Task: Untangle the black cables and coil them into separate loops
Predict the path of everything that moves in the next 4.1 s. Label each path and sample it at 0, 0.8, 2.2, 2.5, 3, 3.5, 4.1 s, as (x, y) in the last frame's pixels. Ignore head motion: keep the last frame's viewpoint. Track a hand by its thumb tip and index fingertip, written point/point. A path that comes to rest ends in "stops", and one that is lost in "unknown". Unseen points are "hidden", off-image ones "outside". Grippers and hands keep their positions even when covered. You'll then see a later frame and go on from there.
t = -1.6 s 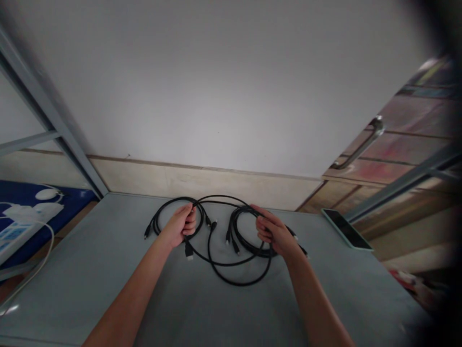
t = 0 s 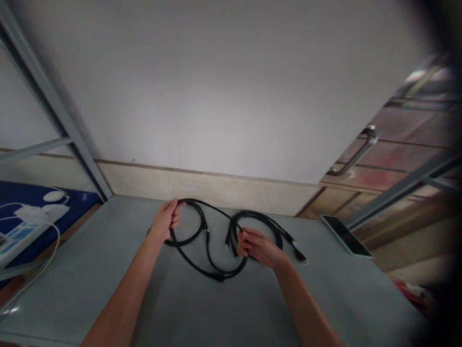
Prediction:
black cable: (208, 241) (211, 217) (220, 269) (220, 286) (228, 296) (223, 286) (216, 253)
left hand: (182, 200)/(185, 205) (176, 201)/(180, 201) (205, 215)/(207, 224) (215, 229)/(217, 240) (233, 250)/(234, 244) (218, 230)/(217, 225) (202, 213)/(199, 224)
right hand: (243, 234)/(245, 240) (251, 258)/(234, 236) (241, 235)/(237, 239) (236, 235)/(233, 241) (224, 259)/(229, 260) (231, 240)/(234, 247) (235, 232)/(237, 237)

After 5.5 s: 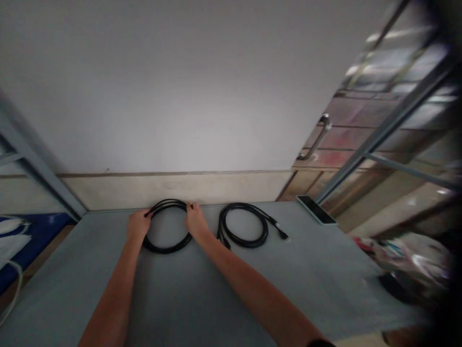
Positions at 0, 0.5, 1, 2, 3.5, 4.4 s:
left hand: (153, 211)/(153, 209) (159, 212)/(156, 209) (235, 241)/(234, 235) (224, 233)/(221, 222) (228, 228)/(226, 234) (228, 228)/(227, 232)
right hand: (191, 215)/(186, 204) (233, 200)/(230, 195) (314, 216)/(326, 217) (231, 209)/(226, 209) unknown

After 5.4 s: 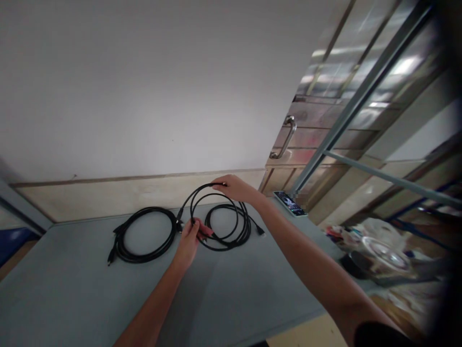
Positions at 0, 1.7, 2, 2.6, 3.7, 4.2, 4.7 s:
black cable: (219, 218) (207, 280) (212, 286) (209, 284) (210, 284) (219, 265) (207, 270)
left hand: (200, 221)/(202, 224) (188, 250)/(188, 248) (193, 254)/(194, 248) (187, 244)/(187, 252) (171, 267)/(181, 263) (134, 254)/(147, 248) (175, 231)/(182, 223)

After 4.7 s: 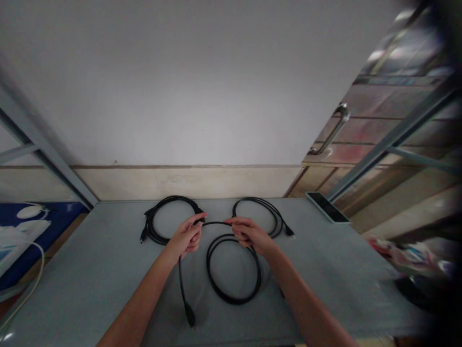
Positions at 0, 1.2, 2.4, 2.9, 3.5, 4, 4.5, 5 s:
black cable: (232, 265) (225, 244) (219, 259) (217, 248) (220, 261) (222, 273) (227, 273) (220, 257)
left hand: (202, 222)/(207, 215) (159, 210)/(162, 208) (184, 216)/(186, 217) (177, 216)/(177, 216) (200, 222)/(200, 215) (203, 226)/(204, 217) unknown
right hand: (232, 227)/(225, 222) (248, 226)/(235, 216) (243, 232)/(231, 230) (257, 210)/(250, 203) (246, 213)/(239, 210) (235, 222)/(228, 223) (238, 224)/(235, 229) (255, 216)/(251, 220)

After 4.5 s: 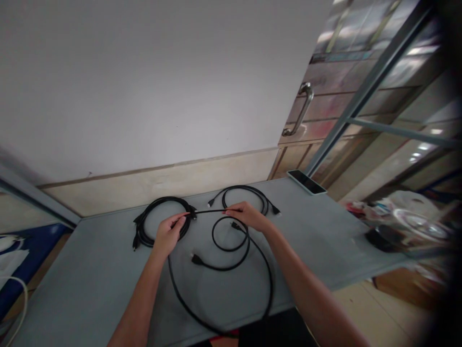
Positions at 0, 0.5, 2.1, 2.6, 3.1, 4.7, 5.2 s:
black cable: (222, 260) (214, 247) (218, 256) (215, 258) (220, 263) (215, 261) (219, 267)
right hand: (226, 213)/(225, 218) (241, 202)/(239, 207) (239, 202)/(238, 209) (248, 197)/(242, 194) (244, 212)/(234, 210) (259, 187)/(255, 188) (250, 196)/(248, 204)

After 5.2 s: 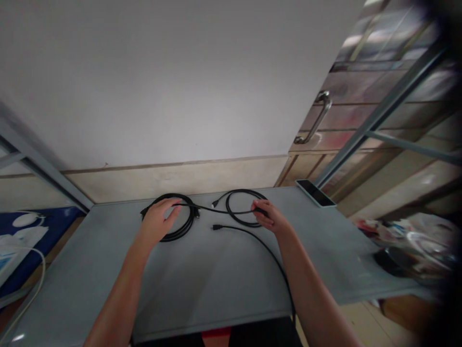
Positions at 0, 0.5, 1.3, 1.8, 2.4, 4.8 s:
black cable: (217, 265) (209, 265) (190, 264) (190, 268) (192, 268) (226, 240)
left hand: (180, 207)/(184, 199) (220, 219)/(221, 215) (205, 210)/(209, 214) (208, 210)/(210, 213) (211, 213)/(214, 212) (183, 205)/(186, 206)
right hand: (254, 201)/(252, 208) (239, 206)/(233, 201) (238, 202)/(235, 197) (230, 208)/(230, 214) (229, 210)/(225, 209) (282, 182)/(277, 186)

